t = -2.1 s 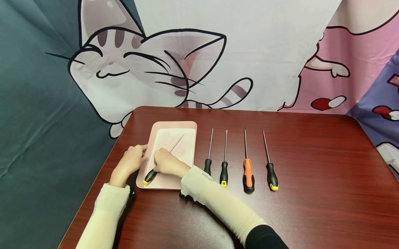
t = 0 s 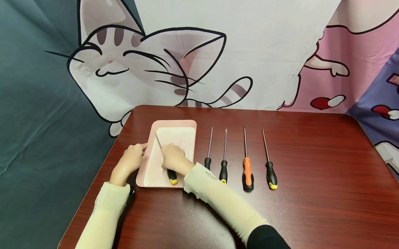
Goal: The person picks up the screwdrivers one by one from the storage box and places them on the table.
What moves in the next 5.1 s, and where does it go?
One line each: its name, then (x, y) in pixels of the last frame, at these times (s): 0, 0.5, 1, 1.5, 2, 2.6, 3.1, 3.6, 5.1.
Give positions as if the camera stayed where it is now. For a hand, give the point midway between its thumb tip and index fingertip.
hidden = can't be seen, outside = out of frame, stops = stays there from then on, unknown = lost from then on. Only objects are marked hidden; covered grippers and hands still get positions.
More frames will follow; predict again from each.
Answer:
black and yellow screwdriver: (170, 172) (172, 169) (175, 167) (181, 165) (185, 162) (194, 161) (205, 160) (210, 159) (231, 157)
right hand: (164, 164) (165, 162) (168, 160) (173, 157) (179, 155) (188, 153) (198, 152) (205, 151) (228, 152)

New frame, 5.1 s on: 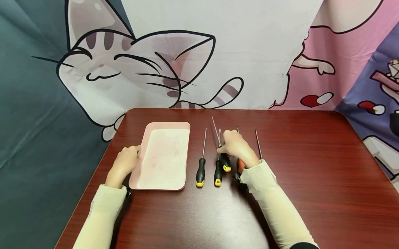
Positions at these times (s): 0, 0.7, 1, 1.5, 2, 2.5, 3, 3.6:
black and yellow screwdriver: (224, 157) (240, 156) (247, 157) (256, 158) (263, 160) (275, 162) (284, 165) (290, 169)
right hand: (221, 151) (240, 151) (246, 151) (257, 153) (263, 156) (274, 158) (284, 161) (290, 166)

